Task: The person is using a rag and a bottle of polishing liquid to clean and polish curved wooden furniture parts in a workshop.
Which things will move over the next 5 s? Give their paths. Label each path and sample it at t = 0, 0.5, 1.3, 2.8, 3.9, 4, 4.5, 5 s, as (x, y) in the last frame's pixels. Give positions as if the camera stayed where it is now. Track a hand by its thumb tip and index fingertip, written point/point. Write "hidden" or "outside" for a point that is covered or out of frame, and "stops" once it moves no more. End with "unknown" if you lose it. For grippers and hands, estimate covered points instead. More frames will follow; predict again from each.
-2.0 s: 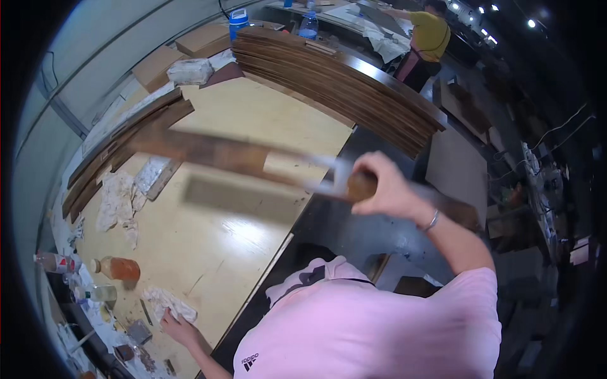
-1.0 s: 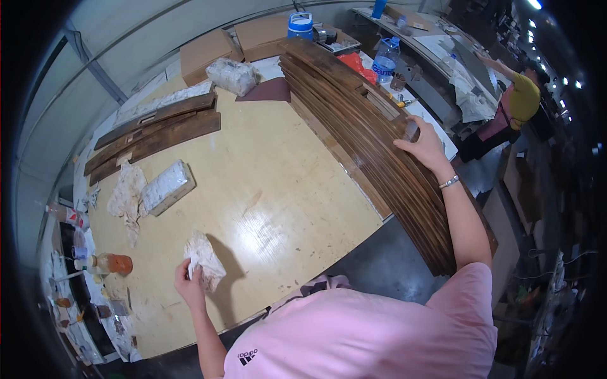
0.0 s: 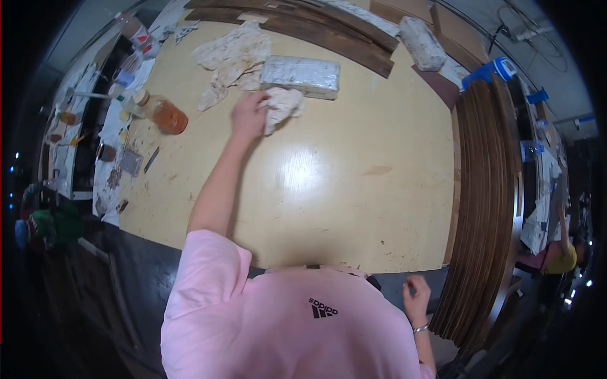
long dark wooden plank with slot: (518, 185) (518, 185) (518, 185) (518, 185) (518, 185) (518, 185) (506, 220) (505, 227)
stained white rag: (282, 106) (344, 211) (336, 94) (192, 128) (165, 145) stops
left hand: (259, 108)/(262, 98) (325, 209)/(334, 202) (327, 96)/(331, 90) (172, 145)/(168, 146) (416, 183)/(421, 179) (417, 212)/(421, 209) (307, 181)/(310, 179) (277, 186)/(281, 184)
right hand: (407, 286)/(408, 282) (403, 290)/(405, 286) (360, 331)/(361, 336) (372, 298)/(369, 301) (477, 338)/(492, 341) (479, 321)/(502, 319) (474, 311)/(501, 291) (479, 307)/(504, 286)

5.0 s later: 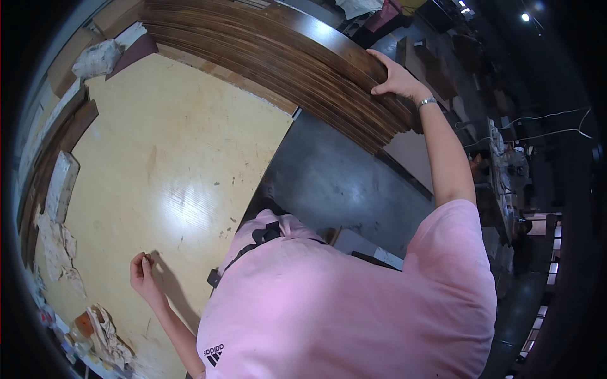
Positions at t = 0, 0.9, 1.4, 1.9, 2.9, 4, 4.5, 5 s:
long dark wooden plank with slot: (299, 26) (302, 15) (280, 3) stops
stained white rag: (108, 336) (108, 336) (108, 336) (106, 332) (127, 327) (119, 313) (121, 316) (130, 328)
bottle of orange polishing liquid: (84, 324) (84, 324) (84, 324) (84, 324) (84, 324) (102, 294) (97, 288) (81, 300)
left hand: (143, 258)/(143, 253) (151, 323)/(150, 320) (126, 338)/(124, 339) (115, 333)/(112, 334) (121, 335)/(116, 325) (110, 323)/(105, 311) (113, 326)/(109, 313) (128, 345)/(123, 332)
right hand: (374, 90)/(368, 51) (382, 87)/(371, 51) (274, 132)/(254, 120) (130, 315)/(123, 310) (99, 304)/(91, 297) (111, 290)/(96, 286) (101, 278)/(91, 280) (98, 304)/(77, 287)

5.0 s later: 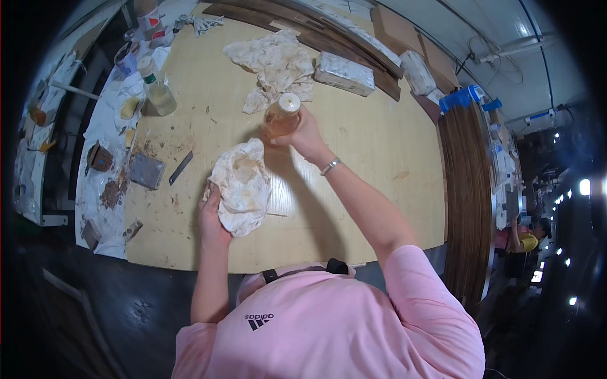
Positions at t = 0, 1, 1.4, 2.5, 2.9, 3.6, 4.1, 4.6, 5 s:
long dark wooden plank with slot: (490, 189) (478, 205) (475, 215) (477, 218) (480, 215) stops
stained white rag: (241, 187) (461, 228) (487, 241) (472, 264) (476, 253) (474, 254) (469, 276) (478, 255) (478, 254)
bottle of orange polishing liquid: (282, 119) (295, 133) (295, 133) hidden hidden hidden hidden hidden hidden
left hand: (216, 186)/(223, 174) (454, 226)/(454, 219) (479, 258)/(481, 249) (471, 275)/(471, 272) (477, 266)/(482, 258) (474, 262)/(477, 258) (467, 283)/(470, 278) (474, 266)/(479, 263) (478, 266)/(481, 258)
right hand: (271, 141)/(279, 108) (492, 242)/(487, 242) (489, 243)/(478, 249) (490, 247)/(481, 247) (491, 245)/(483, 248) stops

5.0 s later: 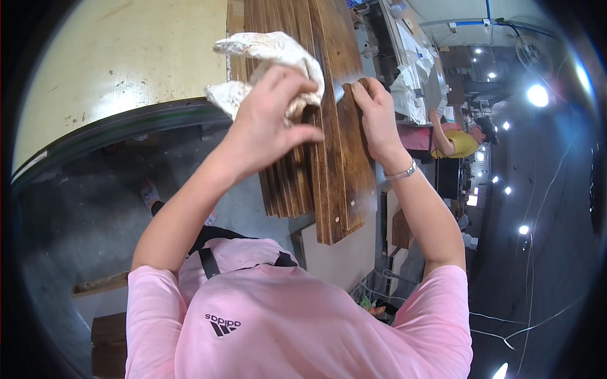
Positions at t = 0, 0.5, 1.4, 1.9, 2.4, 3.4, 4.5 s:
stained white rag: (273, 66) (290, 125) (292, 96) (283, 82) (289, 139) (293, 134) (267, 66)
left hand: (315, 121)/(309, 92) (318, 134)/(304, 116) (319, 138)/(313, 114) (318, 127)/(314, 106) (321, 155)/(309, 134) (308, 167)/(313, 157) (303, 110)/(303, 91)
right hand: (353, 82)/(349, 86) (339, 89)/(355, 79) (336, 98)/(363, 63) (330, 98)/(362, 62) (329, 99)/(363, 61) (321, 109)/(365, 61) (322, 107)/(364, 58)

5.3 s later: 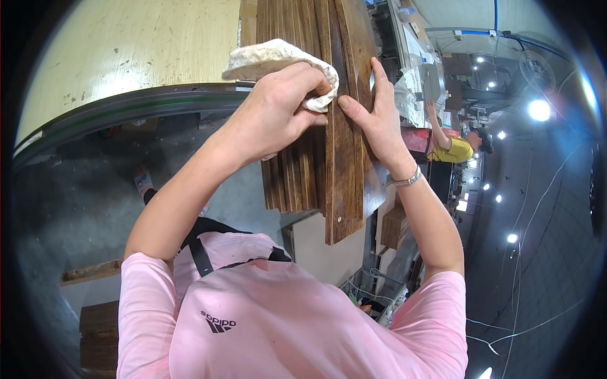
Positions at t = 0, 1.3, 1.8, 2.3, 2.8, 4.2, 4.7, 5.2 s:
long dark wooden plank with slot: (358, 49) (363, 60) (363, 66) (361, 72) stops
stained white rag: (286, 64) (301, 200) (300, 162) (300, 154) (299, 190) (297, 224) (305, 228) (304, 207)
left hand: (321, 122)/(322, 90) (316, 222)/(314, 208) (317, 209)/(317, 181) (319, 196)/(310, 181) (313, 207)/(308, 191) (321, 207)/(322, 198) (321, 200)/(327, 188) (318, 239)/(331, 222)

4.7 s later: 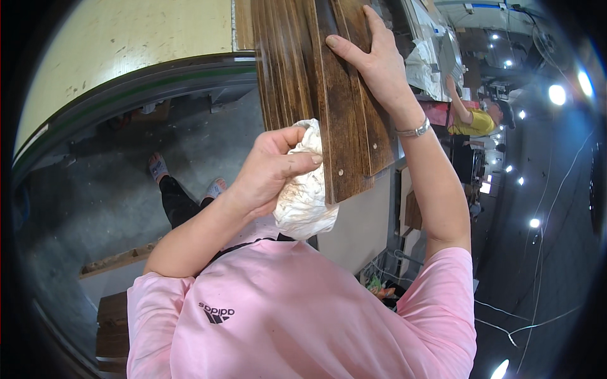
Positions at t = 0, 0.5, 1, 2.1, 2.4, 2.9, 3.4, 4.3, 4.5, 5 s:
long dark wooden plank with slot: (354, 23) (354, 23) (348, 20) (342, 2) (343, 3) outside outside (338, 8) outside outside
stained white rag: (305, 188) (303, 163) (274, 211) (263, 134) (260, 124) (293, 113) (273, 126) (134, 229) (67, 208) hidden
left hand: (322, 155)/(330, 143) (322, 202)/(335, 180) (281, 240)/(305, 219) (291, 204)/(319, 200) (291, 196)/(320, 191) (326, 212)/(367, 183) (321, 210)/(352, 187) (110, 204)/(110, 197) (32, 164)/(34, 171) unknown

